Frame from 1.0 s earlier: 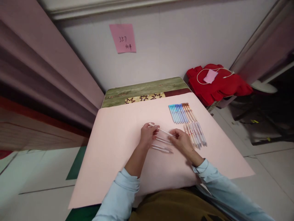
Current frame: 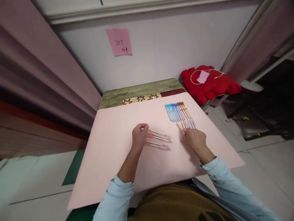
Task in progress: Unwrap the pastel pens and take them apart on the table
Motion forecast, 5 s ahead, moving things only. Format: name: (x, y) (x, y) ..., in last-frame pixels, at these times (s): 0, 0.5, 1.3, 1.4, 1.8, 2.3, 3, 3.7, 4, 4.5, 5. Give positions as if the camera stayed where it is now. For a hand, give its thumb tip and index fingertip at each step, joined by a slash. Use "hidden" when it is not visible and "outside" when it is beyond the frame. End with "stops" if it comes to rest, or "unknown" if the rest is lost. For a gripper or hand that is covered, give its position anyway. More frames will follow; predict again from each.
pale peach pen: (180, 130) (158, 139) (155, 139) (154, 140) (155, 138) (156, 138) (160, 135) hidden hidden hidden hidden
pale peach pen: (185, 132) (185, 132) (185, 132) (185, 132) (185, 132) (185, 132) (185, 132) (159, 140) (157, 141) (155, 138) (155, 137)
left hand: (150, 126)/(148, 125) (158, 131)/(157, 131) (152, 132)/(149, 133) (152, 132)/(149, 133) (151, 134)/(149, 134) (151, 134)/(148, 134) (145, 133)/(145, 133) (158, 135)/(157, 132) (152, 133)/(153, 133) (151, 130)/(151, 132) (151, 129)/(151, 131)
right hand: (185, 133)/(187, 135) (163, 141)/(161, 147) (161, 138)/(161, 145) (160, 141)/(162, 145) (160, 146)/(163, 142) (164, 145)/(163, 140) (179, 137)/(181, 137) (163, 143)/(164, 146) (161, 141)/(157, 149) (161, 135)/(160, 146) (158, 139)/(161, 141)

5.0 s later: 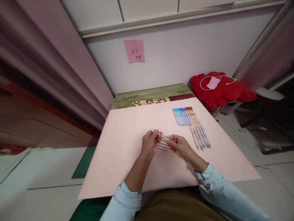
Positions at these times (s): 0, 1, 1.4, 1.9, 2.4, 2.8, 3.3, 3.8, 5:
pale peach pen: (194, 138) (194, 138) (194, 138) (194, 132) (165, 143) (160, 142) (161, 139) (162, 138) (163, 137)
left hand: (159, 130)/(159, 132) (157, 131)/(157, 133) (159, 136)/(156, 136) (155, 134)/(153, 134) (163, 137)/(162, 135) (158, 135)/(157, 137) (158, 132)/(156, 134) (158, 131)/(156, 132) (159, 135)/(156, 133)
right hand: (166, 140)/(168, 142) (168, 140)/(169, 146) (172, 143)/(171, 142) (194, 139)/(200, 141) (169, 146)/(168, 149) (162, 150)/(167, 147) (165, 141)/(166, 141) (166, 138)/(167, 145) (169, 141)/(169, 139)

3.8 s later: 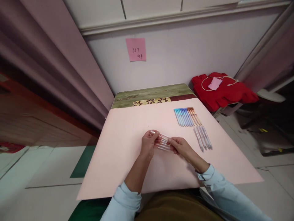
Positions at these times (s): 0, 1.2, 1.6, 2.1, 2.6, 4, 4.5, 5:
pale lavender pen: (198, 139) (198, 139) (198, 139) (194, 138) (165, 162) (165, 156) (164, 154) (164, 153)
left hand: (160, 132)/(157, 132) (160, 135)/(157, 134) (151, 133)/(150, 133) (157, 136)/(156, 136) (161, 148)/(161, 147) (159, 147)/(156, 147) (160, 147)/(157, 147) (154, 146)/(152, 147)
right hand: (168, 139)/(169, 145) (171, 141)/(170, 140) (196, 141)/(202, 143) (194, 142)/(196, 143) (170, 155)/(167, 162) (172, 160)/(175, 155) (173, 157)/(173, 155) (174, 157)/(175, 156)

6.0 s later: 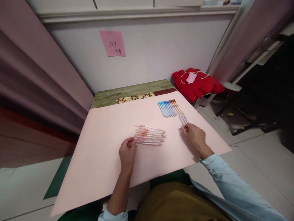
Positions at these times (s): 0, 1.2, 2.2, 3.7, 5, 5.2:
pale lavender pen: (182, 122) (150, 143) (152, 138) (152, 141) hidden hidden
pale lavender pen: (185, 120) (185, 120) (185, 120) (185, 121) (152, 144) (152, 143)
left hand: (137, 140)/(135, 139) (147, 138)/(146, 139) (145, 132)/(145, 133) (142, 135)/(140, 135) (149, 134)/(148, 135) (149, 134)/(149, 134)
right hand: (182, 129)/(185, 130) (155, 149)/(158, 148) (156, 142)/(160, 141) (187, 126)/(192, 125) (157, 149)/(161, 145) (160, 137)/(160, 150)

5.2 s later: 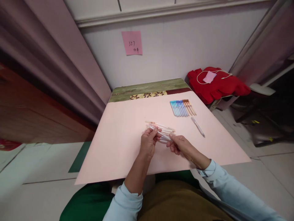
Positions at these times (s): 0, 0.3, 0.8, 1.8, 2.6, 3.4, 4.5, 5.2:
pale lavender pen: (198, 127) (198, 127) (198, 127) (198, 127) (181, 124) (156, 135) (159, 126) (162, 122)
left hand: (159, 128)/(158, 129) (158, 127)/(158, 128) (156, 126)/(156, 126) (149, 126)/(148, 128) (151, 126)/(151, 126) (153, 128)/(153, 129) (155, 121)/(155, 123) (155, 120)/(153, 121)
right hand: (170, 133)/(168, 146) (169, 133)/(167, 142) (165, 135)/(168, 137) (169, 135)/(168, 133) (183, 130)/(185, 133) (161, 140)/(163, 141) (164, 132)/(167, 132) (169, 130)/(171, 130)

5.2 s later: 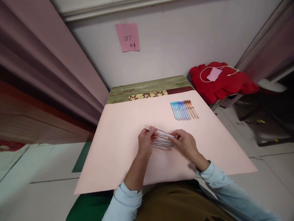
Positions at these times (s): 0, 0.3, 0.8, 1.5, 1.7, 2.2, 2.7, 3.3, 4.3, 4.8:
bunch of pastel pens: (162, 139) (162, 139) (159, 139) (159, 139) (159, 141) (158, 137) (144, 123) (133, 111) (129, 116) (129, 117)
left hand: (155, 128)/(153, 129) (155, 132)/(151, 132) (153, 136)/(147, 131) (151, 143)/(154, 135) (150, 143)/(155, 136) (152, 137)/(154, 135) (136, 125)/(140, 123) (122, 117)/(124, 114) (121, 111)/(122, 108) (119, 108)/(123, 109)
right hand: (170, 138)/(172, 137) (173, 139)/(172, 137) (164, 148)/(169, 129) (164, 149)/(164, 137) (165, 148)/(164, 138) (164, 142)/(163, 135) (151, 127)/(150, 121) (141, 115)/(141, 110) (140, 117)/(137, 115) (141, 118)/(137, 116)

